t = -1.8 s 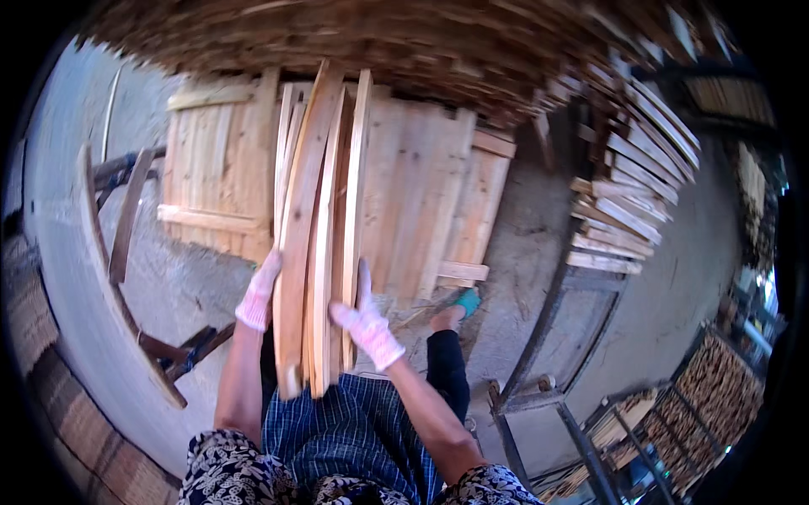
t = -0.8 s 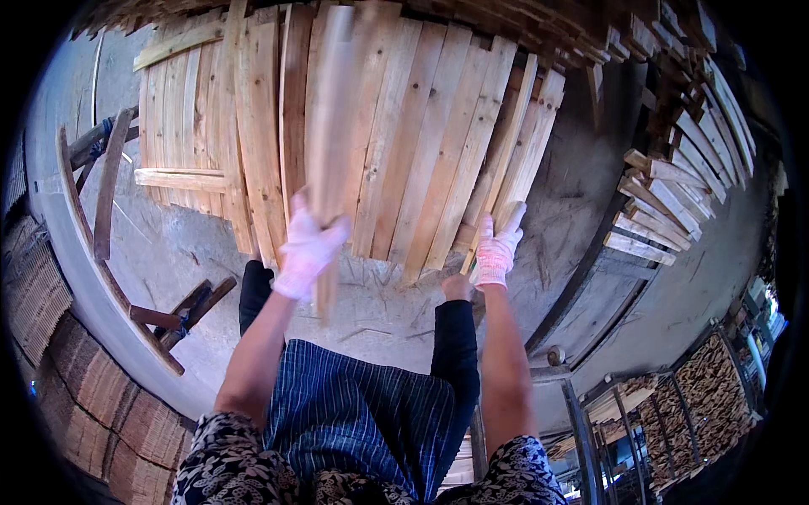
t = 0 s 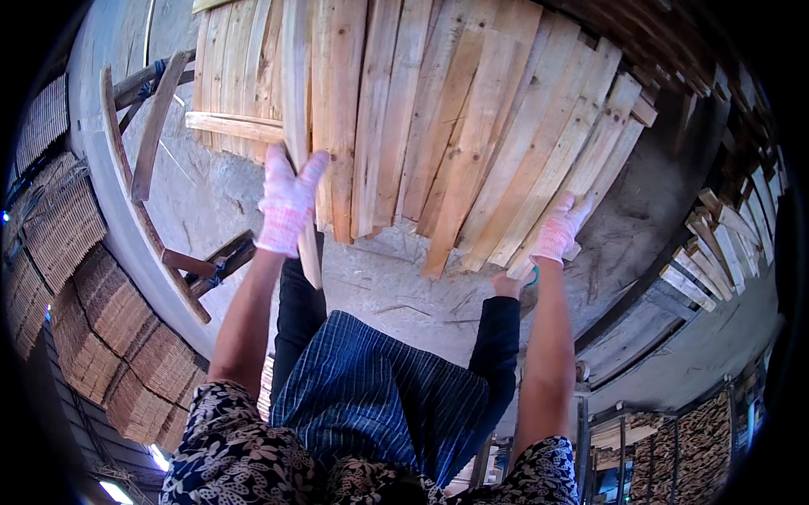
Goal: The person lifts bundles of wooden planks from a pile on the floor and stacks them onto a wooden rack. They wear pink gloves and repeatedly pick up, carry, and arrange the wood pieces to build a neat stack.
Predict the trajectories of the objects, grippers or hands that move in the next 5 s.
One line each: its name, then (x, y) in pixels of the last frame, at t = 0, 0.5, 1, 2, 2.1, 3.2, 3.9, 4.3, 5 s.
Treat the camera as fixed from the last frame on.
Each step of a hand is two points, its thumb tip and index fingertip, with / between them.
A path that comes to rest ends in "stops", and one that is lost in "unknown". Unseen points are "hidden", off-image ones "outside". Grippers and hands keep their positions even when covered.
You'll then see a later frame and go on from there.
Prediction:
long pale wooden plank: (297, 120) (354, 91) (330, 92) (324, 104) (324, 104) hidden hidden hidden hidden
pair of wooden slats: (474, 145) (474, 145) (539, 214) (510, 175) (546, 212) hidden hidden hidden hidden
narrow wooden plank: hidden hidden hidden hidden hidden (444, 104) (291, 101) (213, 96) (210, 92)
wooden spacer slats: hidden hidden hidden hidden hidden hidden hidden (338, 71) (351, 81)
left hand: (331, 153)/(305, 148) (382, 142)/(328, 108) (349, 137)/(298, 105) (493, 239)/(474, 201) (449, 191)/(433, 169) (462, 144)/(409, 104) (341, 168)/(304, 111) (246, 84)/(232, 55) (378, 106)/(331, 77)
right hand: (571, 193)/(591, 192) (495, 171)/(545, 155) (511, 227)/(553, 202) (505, 177)/(521, 162) (524, 212)/(550, 200) (679, 117)/(693, 106) (483, 107)/(523, 78) (379, 65)/(454, 49) (412, 122)/(478, 108)

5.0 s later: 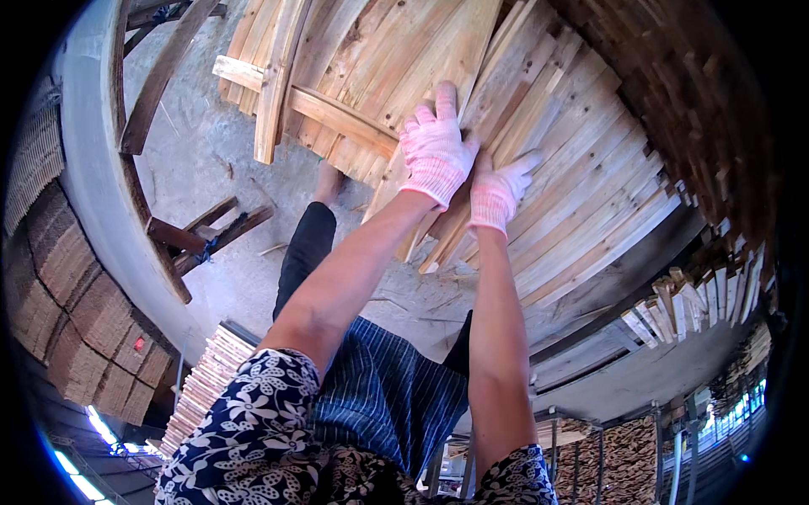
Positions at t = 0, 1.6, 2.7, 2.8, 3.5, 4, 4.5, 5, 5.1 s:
wooden spacer slats: (506, 145) (432, 114) (473, 115) (472, 114) (528, 156) (547, 165) (591, 122) (606, 130) (600, 119)
wooden spacer slats: (445, 95) (368, 67) (338, 51) (340, 51) (367, 98) (381, 78) (409, 261) (427, 304) (437, 281)
left hand: (473, 138)/(436, 87) (365, 87)/(339, 56) (357, 51)/(327, 26) (357, 50)/(327, 25) (401, 102)/(365, 77) (415, 104)/(370, 77) (446, 293)/(444, 284) (436, 300)/(440, 297) (454, 277)/(458, 274)
right hand: (485, 157)/(541, 164) (416, 134)/(476, 128) (455, 94)/(509, 108) (451, 93)/(506, 104) (504, 158)/(545, 146) (537, 202)/(572, 191) (604, 143)/(608, 123) (602, 150)/(618, 128) (602, 141)/(615, 118)

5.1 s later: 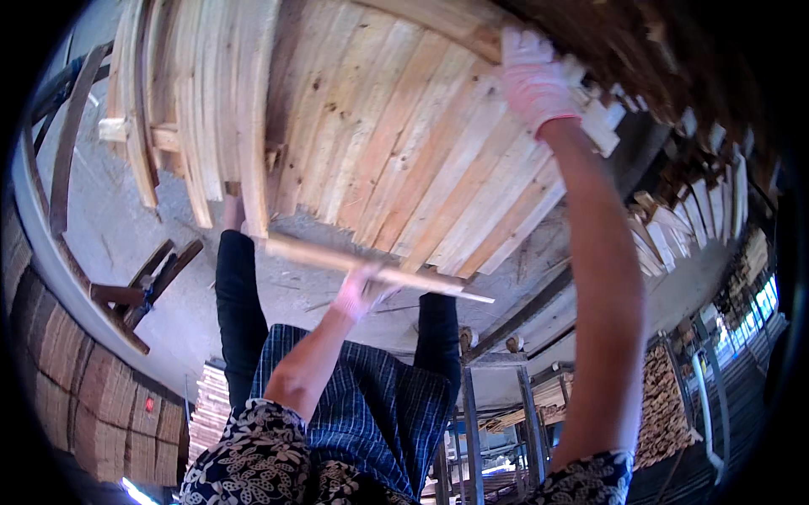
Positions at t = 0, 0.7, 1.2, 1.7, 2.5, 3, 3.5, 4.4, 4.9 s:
wooden spacer slats: (493, 40) (537, 72) stops
wooden spacer slats: (373, 269) (397, 260) (387, 259) (397, 212) (412, 219) (421, 224) stops
bundle of wooden planks: hidden hidden hidden hidden hidden (656, 263) (644, 256) (643, 261) (603, 265)
left hand: (378, 263)/(386, 257) (406, 257)/(418, 251) (432, 278)/(431, 270) (379, 245)/(393, 210) (320, 188)/(329, 169) (488, 207)/(495, 178) (655, 210)/(655, 173) (632, 250)/(629, 201) (596, 258)/(588, 212)
right hand: (502, 64)/(510, 33) (506, 217)/(524, 187) (438, 322)/(445, 270) (414, 228)/(409, 203) (386, 218)/(379, 189) (557, 235)/(575, 228) (620, 260)/(606, 242) (637, 273)/(625, 247) (597, 284)/(580, 260)

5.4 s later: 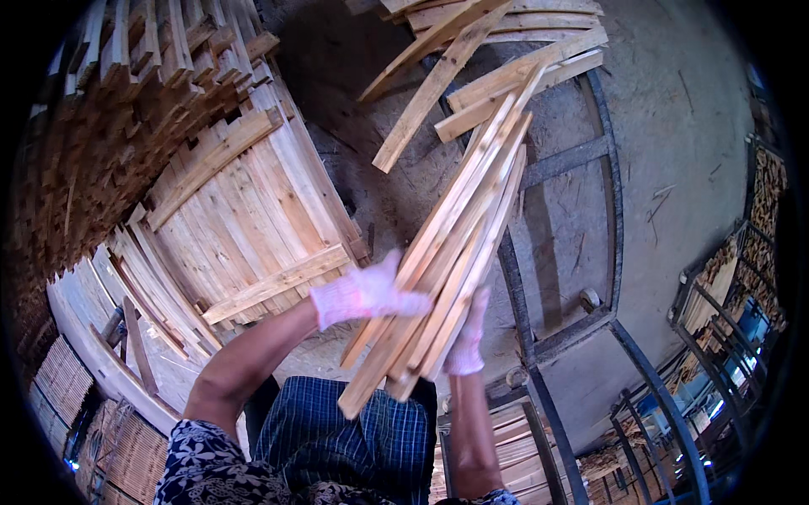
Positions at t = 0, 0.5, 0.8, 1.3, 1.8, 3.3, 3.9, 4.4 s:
bundle of wooden planks: (449, 246) (352, 333) (198, 324) (193, 290) (189, 309) (127, 335) stops
broad tan wooden plank: hidden hidden hidden hidden (125, 334) (129, 300) (129, 302) (130, 309)
yellowish wooden plank: hidden hidden hidden (175, 284) (175, 284) (198, 270) (195, 275) (159, 280)
left hand: (426, 308)/(399, 259) (362, 371)/(350, 315) (270, 389)/(265, 340) (254, 319)/(255, 306) (177, 360)/(173, 355) (154, 307)/(147, 304) (155, 307)/(141, 303) (133, 307)/(137, 297)
right hand: (493, 291)/(444, 269) (385, 382)/(406, 338) (274, 409)/(323, 350) (290, 263)/(326, 234) (252, 303)/(297, 282) (214, 291)/(220, 266) (202, 296)/(214, 270) (160, 294)/(167, 268)

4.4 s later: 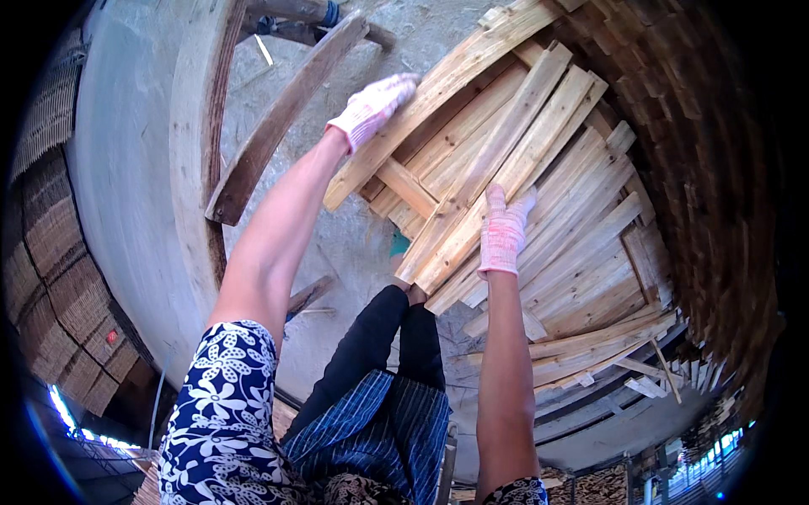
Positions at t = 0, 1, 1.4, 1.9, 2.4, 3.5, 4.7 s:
broad tan wooden plank: (430, 98) (434, 94) (433, 94) (437, 89) (430, 94) (405, 119) hidden
yellowish wooden plank: (512, 177) (472, 137) (471, 138) (469, 132) (475, 138) (449, 153) (449, 153)
bunch of pale wooden slats: (550, 208) (550, 208) (550, 208) (550, 208) (550, 208) (545, 235) (483, 154)
left hand: (416, 91)/(419, 80) (360, 164)/(352, 134) (361, 176)/(355, 148) (344, 191)/(336, 165) (364, 184)/(351, 151) (424, 281)/(428, 252) (458, 79)/(440, 52)
right hand: (494, 187)/(533, 191) (489, 109)/(537, 120) (497, 91)/(542, 101) (549, 95)/(580, 62) (556, 82)/(581, 52) (560, 225)/(594, 236) (469, 132)/(521, 155)

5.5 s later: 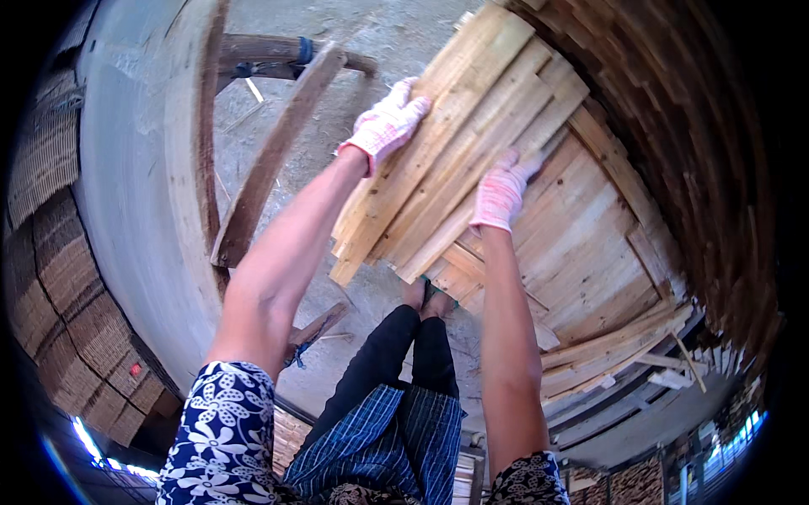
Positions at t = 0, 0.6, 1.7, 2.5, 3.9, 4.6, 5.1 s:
bunch of pale wooden slats: (483, 164) (474, 179) stops
long wooden plank: hidden (585, 341) (583, 333) (396, 157) (422, 193) stops
long wooden plank: hidden hidden (615, 355) (507, 222) (485, 193) stops
wide wooden plank: hidden hidden hidden hidden (605, 341) (580, 313) (510, 206)
yellowish wooden slats: hidden hidden hidden hidden (629, 375) (615, 348) (612, 335)
left hand: (429, 101)/(408, 83) (391, 87)/(377, 67) (563, 357)/(583, 331) (411, 182)/(402, 142) (600, 362)/(609, 325) (574, 338)/(574, 293) (509, 233)/(498, 183)
right hand: (511, 150)/(538, 152) (605, 337)/(626, 360) (601, 357)/(621, 356) (469, 233)/(530, 225) (597, 383)/(631, 377) (586, 360)/(617, 357) (584, 347)/(617, 344)

